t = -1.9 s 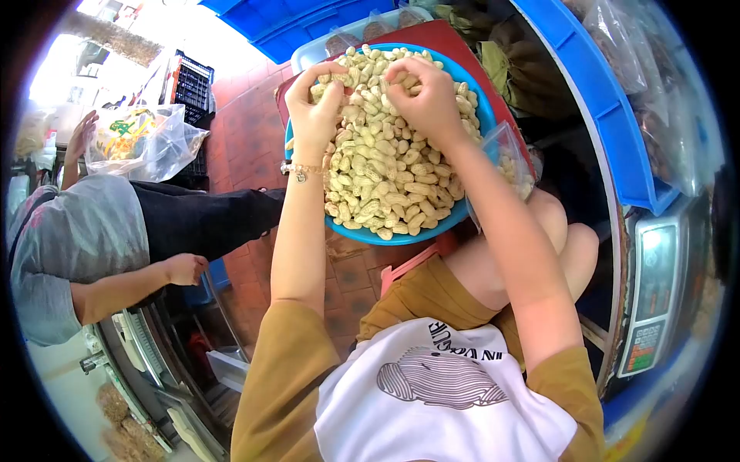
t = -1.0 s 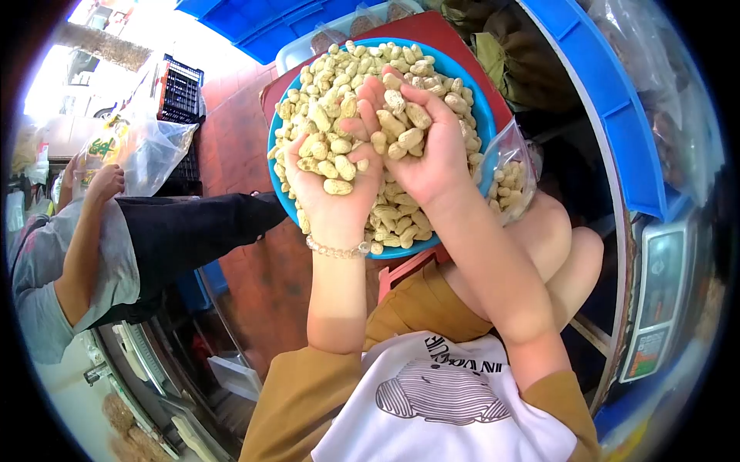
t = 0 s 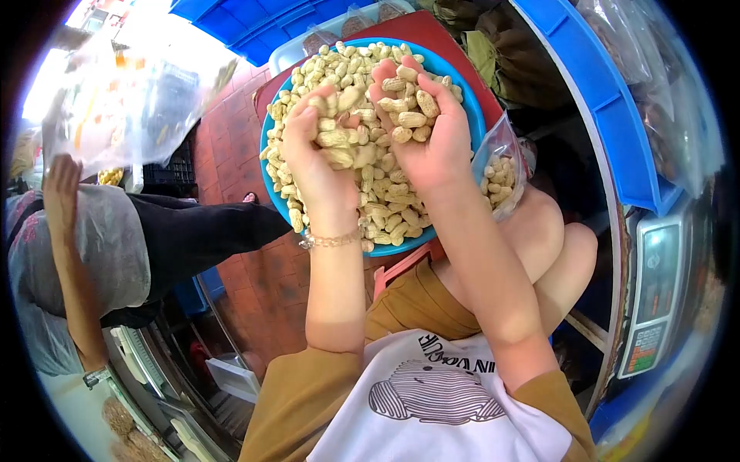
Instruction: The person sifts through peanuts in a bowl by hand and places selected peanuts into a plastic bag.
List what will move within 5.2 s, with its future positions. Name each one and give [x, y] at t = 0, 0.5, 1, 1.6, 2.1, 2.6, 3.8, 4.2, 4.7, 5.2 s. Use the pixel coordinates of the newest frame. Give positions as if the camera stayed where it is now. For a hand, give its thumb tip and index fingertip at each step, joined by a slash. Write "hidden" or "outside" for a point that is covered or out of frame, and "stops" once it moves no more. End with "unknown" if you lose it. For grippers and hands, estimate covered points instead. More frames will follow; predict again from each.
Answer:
handful of peanuts: [408, 105] [393, 104] [398, 105] [400, 105] [396, 107] [403, 114] [408, 120] [420, 114] [413, 114] [423, 102]
handful of peanuts: hidden hidden hidden hidden hidden hidden hidden hidden [354, 128] [290, 131]
left hand: [305, 108]/[324, 85] [372, 103]/[368, 94] [369, 110]/[376, 100] [380, 101]/[367, 93] [318, 109]/[321, 89] [260, 172]/[260, 168] [366, 154]/[328, 112] [362, 135]/[351, 115] [368, 122]/[359, 115] [270, 109]/[274, 112]
right hand: [421, 78]/[404, 60] [408, 80]/[389, 67] [420, 79]/[395, 66] [420, 80]/[395, 70] [421, 81]/[397, 70] [428, 84]/[397, 70] [434, 91]/[409, 74] [419, 104]/[415, 86] [396, 98]/[391, 94] [450, 73]/[431, 69]

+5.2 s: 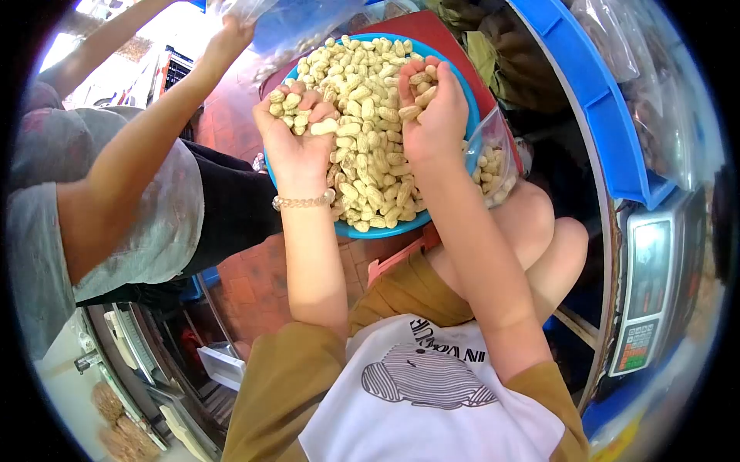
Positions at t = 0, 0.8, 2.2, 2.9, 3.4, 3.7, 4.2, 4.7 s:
handful of peanuts: [421, 92] [401, 83] [501, 167] [499, 164] hidden hidden hidden hidden
handful of peanuts: [296, 112] [329, 92] hidden hidden hidden hidden hidden hidden
left hand: [278, 91]/[282, 94] [307, 72]/[321, 53] [472, 133]/[502, 116] [486, 162]/[472, 148] [481, 160]/[476, 155] [476, 162]/[474, 159] [446, 223]/[449, 218] [306, 158]/[306, 130]
right hand: [447, 66]/[429, 62] [418, 57]/[400, 52] [543, 157]/[526, 131] [533, 151]/[536, 135] [525, 180]/[539, 160] [538, 184]/[550, 166] [473, 197]/[475, 167] [344, 159]/[362, 105]

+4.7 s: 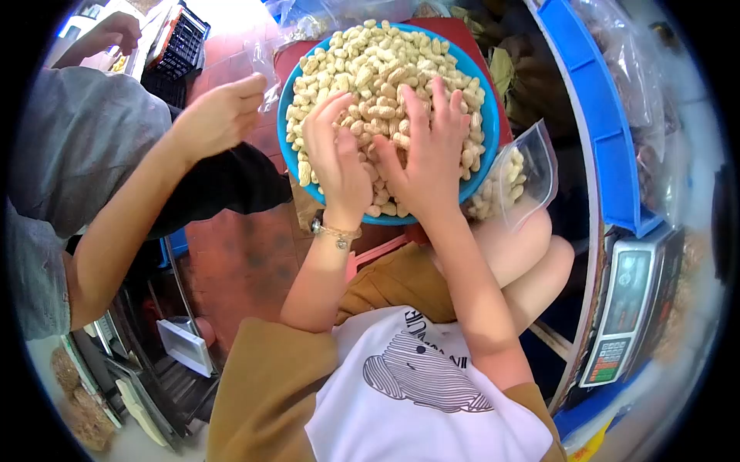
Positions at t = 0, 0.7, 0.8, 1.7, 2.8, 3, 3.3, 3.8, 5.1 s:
handful of peanuts: hidden hidden hidden hidden [391, 79] [400, 67] [398, 72] [460, 123] [544, 177]
left hand: [346, 127]/[349, 99] [354, 110]/[345, 81] [362, 107]/[351, 78] [371, 103]/[368, 80] [355, 101]/[343, 78] [354, 76]/[346, 51] [353, 56]/[381, 36] [395, 96]/[430, 61] [522, 138]/[538, 115]
right hand: [379, 137]/[410, 89] [362, 116]/[373, 88] [363, 115]/[371, 87] [374, 106]/[377, 98] [372, 81]/[385, 69] [376, 64]/[389, 70] [404, 35]/[392, 43] [518, 97]/[487, 71] [585, 173]/[592, 159]

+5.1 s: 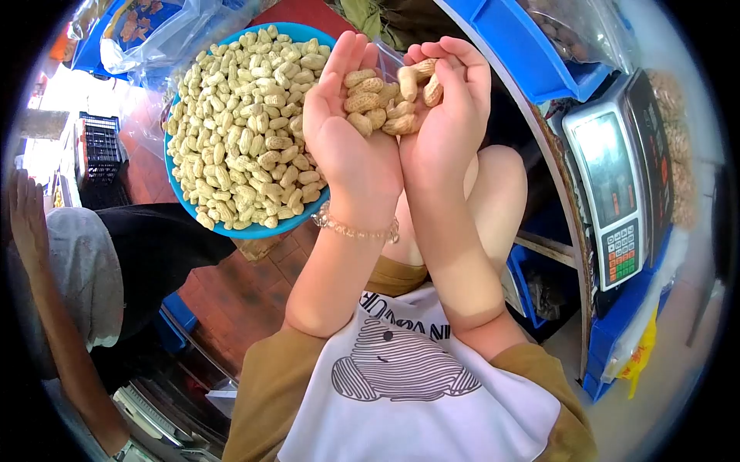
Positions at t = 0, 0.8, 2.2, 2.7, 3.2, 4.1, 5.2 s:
handful of peanuts: hidden hidden hidden hidden hidden [224, 117] [266, 115]
left hand: [329, 76]/[350, 37] [326, 65]/[352, 28] [189, 166]/[170, 155] [175, 184]/[174, 162] [163, 211]/[169, 185] [190, 172]/[183, 159] [203, 131]/[230, 70]
right hand: [443, 61]/[444, 39] [411, 63]/[394, 59] [214, 150]/[212, 93] [220, 141]/[219, 107] [221, 130]/[218, 111] [216, 118]/[224, 113] [299, 54]/[270, 64]

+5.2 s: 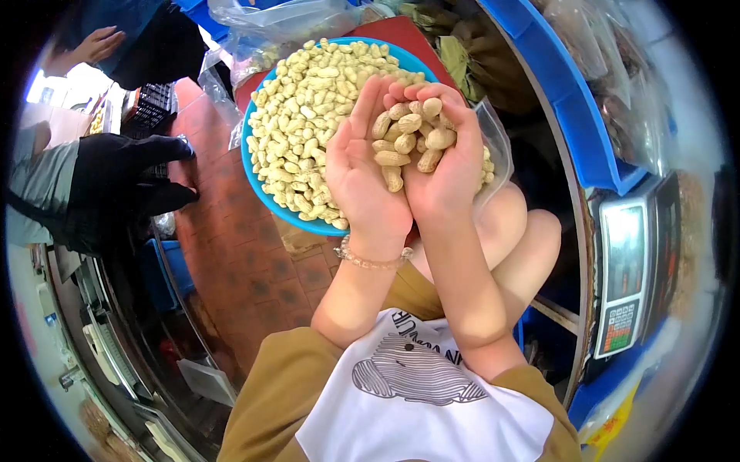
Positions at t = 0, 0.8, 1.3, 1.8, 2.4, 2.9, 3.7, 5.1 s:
handful of peanuts: [412, 136] [493, 170] [496, 159] [514, 181] hidden hidden hidden hidden
left hand: [341, 122]/[377, 79] [478, 129]/[497, 119] [475, 121]/[478, 105] [470, 174]/[473, 144] [467, 223]/[473, 206] [470, 230]/[474, 206] [468, 230]/[467, 194] [463, 222]/[465, 190]
right hand: [451, 99]/[428, 97] [526, 146]/[511, 117] [519, 145]/[512, 113] [521, 201]/[524, 187] [471, 235]/[481, 221] [472, 239]/[484, 226] [482, 240]/[492, 233] [481, 240]/[485, 229]

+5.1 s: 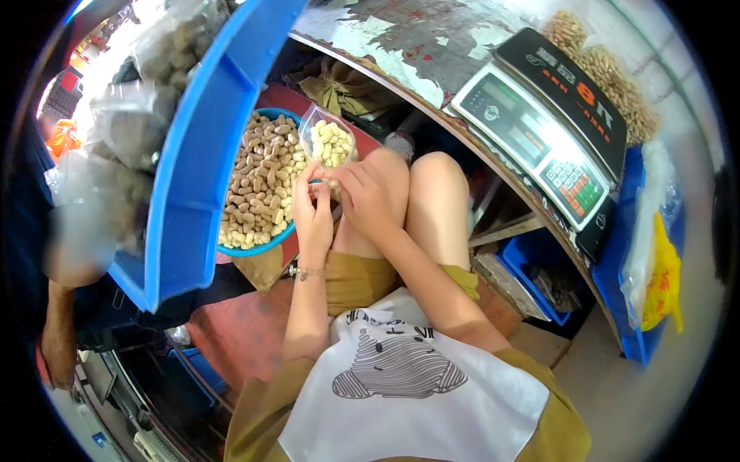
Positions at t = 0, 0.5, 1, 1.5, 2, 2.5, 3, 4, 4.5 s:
left hand: [325, 183]/[316, 163] [293, 179]/[295, 171] [211, 199]/[209, 191] [193, 133]/[197, 130] [212, 134]/[218, 130] [216, 137]/[221, 131] [231, 145]/[229, 135] [198, 146]/[208, 128] [226, 154]/[216, 157]
right hand: [342, 187]/[329, 174] [316, 177]/[308, 160] [258, 201]/[250, 192] [251, 134]/[247, 131] [255, 143]/[251, 142] [252, 146]/[250, 147] [251, 153]/[250, 153] [245, 141]/[245, 129] [239, 150]/[243, 135]

